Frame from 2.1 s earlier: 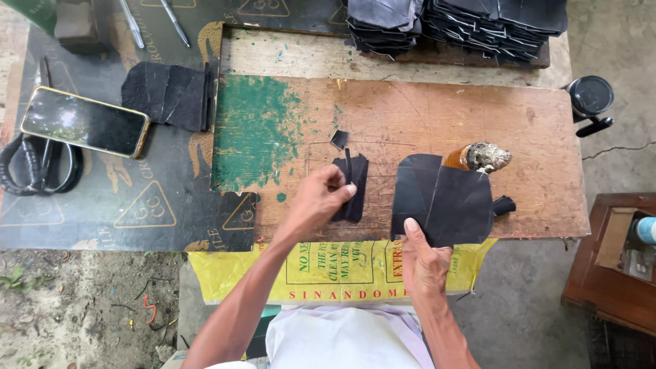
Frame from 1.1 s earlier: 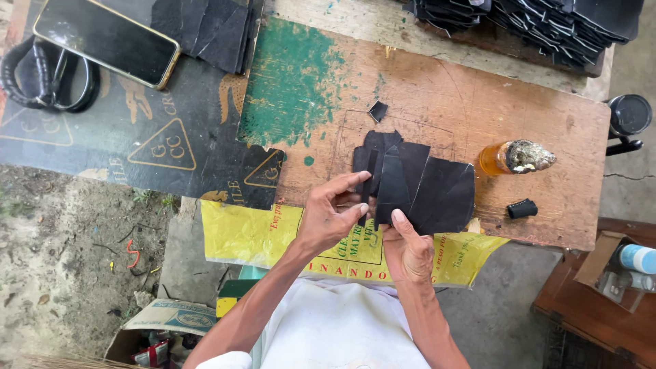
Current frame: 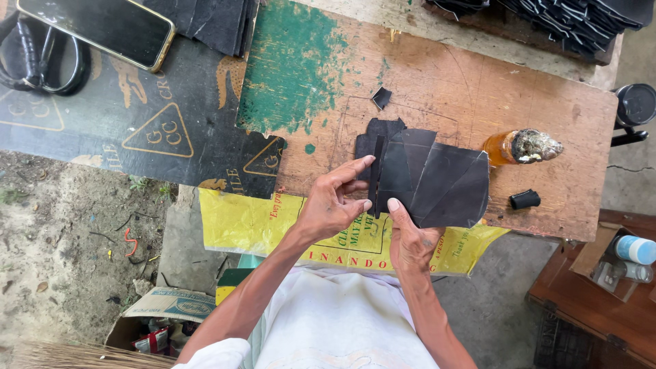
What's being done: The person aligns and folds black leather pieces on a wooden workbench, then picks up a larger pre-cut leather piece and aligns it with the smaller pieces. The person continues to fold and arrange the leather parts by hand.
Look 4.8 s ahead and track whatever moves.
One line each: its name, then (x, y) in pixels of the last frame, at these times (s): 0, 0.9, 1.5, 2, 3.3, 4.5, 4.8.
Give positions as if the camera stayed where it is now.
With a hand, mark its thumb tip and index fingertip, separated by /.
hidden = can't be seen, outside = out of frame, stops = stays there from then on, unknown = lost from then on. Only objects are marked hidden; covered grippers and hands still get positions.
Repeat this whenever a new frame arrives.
large black leather panel: (434, 181) (437, 184) (432, 187) (429, 184) (421, 180) (423, 183) (418, 180)
right hand: (393, 204)/(426, 179) (390, 209)/(429, 191) (380, 207)/(399, 200) (381, 206)/(407, 191) (381, 199)/(397, 185) (380, 200)/(394, 191) (381, 199)/(393, 189)

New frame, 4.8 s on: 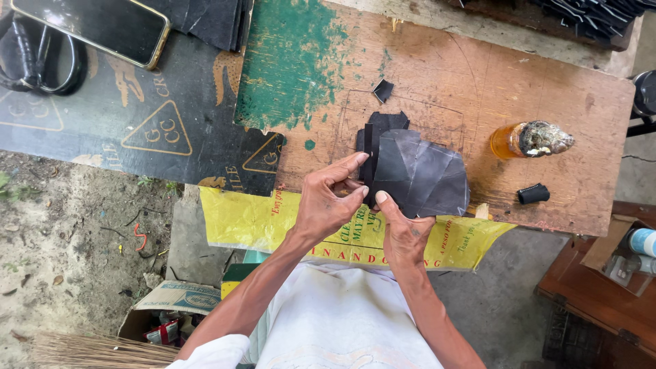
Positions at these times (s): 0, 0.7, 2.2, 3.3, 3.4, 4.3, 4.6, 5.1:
large black leather panel: (420, 174) (410, 172) (427, 176) (427, 179) (423, 180) (374, 167) (387, 142) (382, 139)
narrow black leather strip: (368, 164) (366, 164) (369, 170) (370, 171) (369, 172) (331, 160) (344, 138) (337, 145)
stack of small black leather pieces: (384, 124) (384, 124) (384, 124) (384, 124) (384, 124) (435, 123) (448, 112) (448, 112)
left hand: (361, 192)/(361, 156) (362, 189)/(357, 151) (365, 188)/(368, 156) (371, 189)/(369, 158) (370, 190)/(370, 159) (332, 183)/(332, 152) (335, 155)/(345, 135) (324, 161)/(336, 132)
right hand: (382, 194)/(394, 184) (386, 196)/(399, 177) (384, 198)/(400, 184) (379, 199)/(394, 184) (378, 203)/(390, 189) (453, 122)/(482, 85) (364, 171)/(362, 160) (359, 178)/(345, 159)

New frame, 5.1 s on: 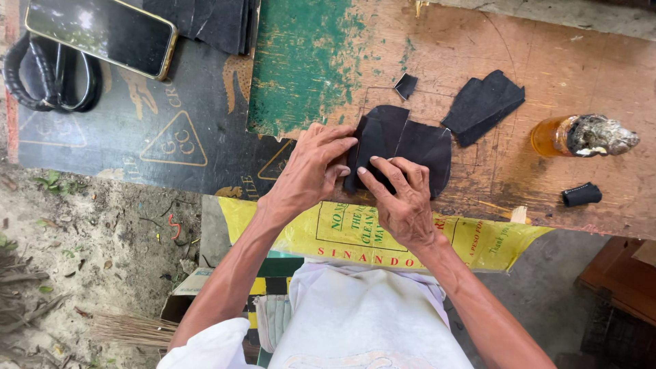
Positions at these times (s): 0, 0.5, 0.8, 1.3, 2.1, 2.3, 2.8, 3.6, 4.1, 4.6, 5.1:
large black leather panel: (404, 147) (401, 144) (401, 146) (391, 146) (408, 219) (412, 215) (410, 206) (421, 228) (423, 235) (419, 234) (415, 233)
narrow black leather strip: (355, 154) (351, 155) (353, 150) (356, 152) (376, 202) (375, 202) (368, 196) (373, 207) stops
left hand: (341, 172)/(352, 140) (340, 170)/(350, 147) (347, 157)/(364, 128) (356, 168)/(358, 126) (377, 226)/(380, 181) (378, 225)/(378, 180) (367, 218)/(371, 170) (366, 225)/(380, 183) (365, 225)/(379, 186) (366, 228)/(380, 189) (365, 222)/(375, 191)
right hand: (379, 189)/(363, 170) (376, 191)/(360, 166) (378, 188)/(360, 168) (394, 168)/(408, 131) (416, 186)/(431, 179) (427, 188)/(442, 178) (411, 192)/(433, 153) (404, 224)/(403, 199) (401, 223)/(402, 204) (399, 223)/(393, 200) (397, 225)/(397, 202)

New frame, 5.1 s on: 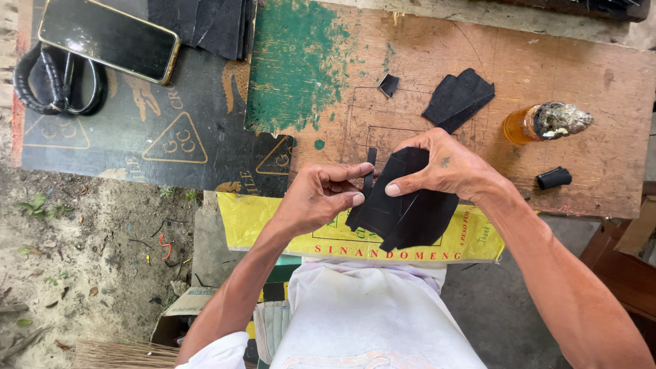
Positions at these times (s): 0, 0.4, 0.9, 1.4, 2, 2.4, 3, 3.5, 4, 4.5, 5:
left hand: (361, 198)/(369, 170) (358, 197)/(365, 164) (359, 198)/(366, 165) (359, 195)/(363, 166) (359, 192)/(360, 163) (357, 187)/(363, 159) (356, 188)/(362, 159) (355, 183)/(359, 157) (359, 185)/(365, 161) (357, 182)/(359, 156) (354, 184)/(362, 163)
right hand: (390, 195)/(389, 178) (389, 193)/(391, 177) (388, 191)/(388, 174) (384, 190)/(389, 157) (385, 190)/(385, 170) stops

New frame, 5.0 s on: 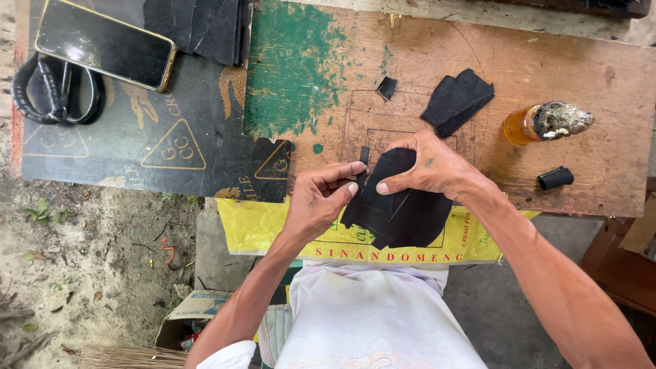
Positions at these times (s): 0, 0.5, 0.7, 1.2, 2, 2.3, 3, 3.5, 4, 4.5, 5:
large black leather panel: (401, 201) (401, 201) (399, 200) (397, 200) (393, 203) (394, 201) (393, 202) (392, 203) (388, 204) stops
narrow black leather strip: (359, 183) (359, 185) (359, 182) (358, 185) (355, 187) (355, 188) (352, 190) stops
right hand: (383, 192)/(382, 171) (382, 191)/(380, 174) (380, 189)/(380, 174) (378, 190)/(378, 175) (375, 191)/(375, 176) (375, 186)/(373, 172) stops

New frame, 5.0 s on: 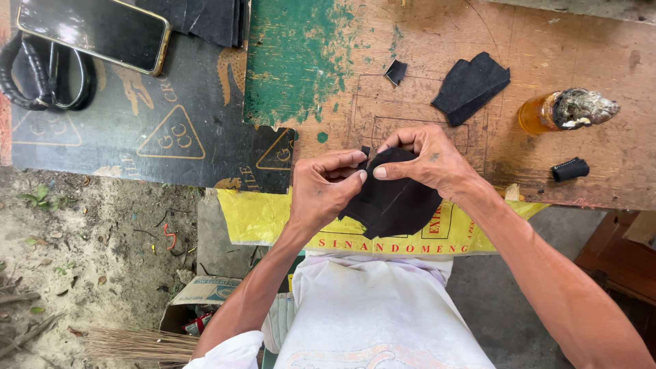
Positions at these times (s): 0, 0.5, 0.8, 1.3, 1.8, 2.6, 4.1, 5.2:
left hand: (361, 174)/(362, 154) (360, 174)/(364, 157) (360, 176)/(363, 158) (362, 167)/(359, 142) (360, 165)/(357, 144) (361, 175)/(359, 144) (352, 169)/(348, 146) (355, 179)/(355, 147)
right hand: (379, 176)/(379, 158) (378, 175)/(378, 158) (377, 175)/(377, 159) (378, 175)/(377, 153) (375, 173)/(372, 151) (374, 179)/(369, 151) (368, 177)/(356, 131) (373, 173)/(359, 125)

